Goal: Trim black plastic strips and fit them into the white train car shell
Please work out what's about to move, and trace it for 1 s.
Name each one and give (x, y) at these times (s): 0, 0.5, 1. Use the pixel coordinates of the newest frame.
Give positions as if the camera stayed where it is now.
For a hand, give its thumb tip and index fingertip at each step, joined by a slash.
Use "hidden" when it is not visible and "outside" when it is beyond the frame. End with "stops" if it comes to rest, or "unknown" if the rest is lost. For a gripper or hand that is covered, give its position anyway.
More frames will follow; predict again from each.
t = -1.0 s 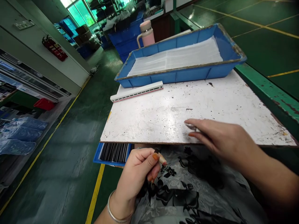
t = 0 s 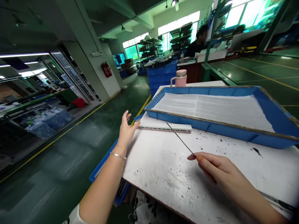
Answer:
white train car shell: (164, 127) (162, 130) (169, 162)
black plastic strip: (192, 153) (187, 152) (165, 159)
left hand: (140, 122)/(131, 111) (138, 130)/(137, 125) (134, 156)/(139, 154)
right hand: (195, 158)/(189, 162) (195, 158)/(192, 154) (183, 166)/(176, 159)

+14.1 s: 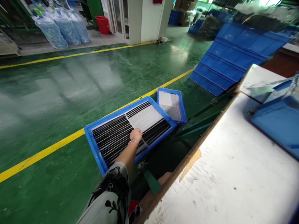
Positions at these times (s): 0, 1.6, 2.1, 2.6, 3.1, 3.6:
left hand: (142, 132)/(140, 131) (144, 133)/(142, 131) (135, 140)/(133, 137) unknown

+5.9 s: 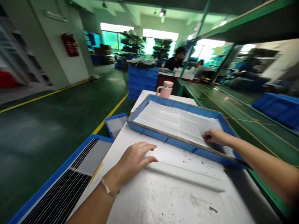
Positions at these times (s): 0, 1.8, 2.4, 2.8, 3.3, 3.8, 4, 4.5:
black plastic strip: hidden (205, 139) outside outside outside outside outside outside
white foam sheet: (180, 124) (174, 121) (184, 123) stops
left hand: (157, 156)/(158, 148) (147, 152)/(149, 146) (195, 177)/(189, 161) outside outside outside outside outside
right hand: (204, 139)/(205, 139) (214, 145)/(213, 144) outside outside outside outside outside outside

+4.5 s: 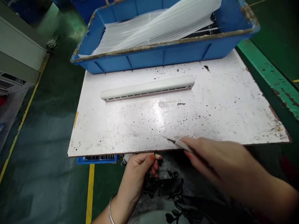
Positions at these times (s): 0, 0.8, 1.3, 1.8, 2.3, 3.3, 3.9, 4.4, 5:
utility knife: (186, 147) (170, 157) (169, 158) (168, 157) (167, 157) (167, 159) stops
left hand: (156, 153)/(162, 160) (157, 151)/(156, 171) (157, 152)/(157, 171) (156, 152)/(156, 170) stops
right hand: (191, 155)/(180, 145) (190, 166)/(170, 158) (191, 167)/(170, 159) (191, 169)/(169, 156) (190, 174)/(170, 159) (188, 177)/(175, 170) (188, 179)/(176, 170) (189, 178)/(176, 169) (187, 180)/(171, 160)

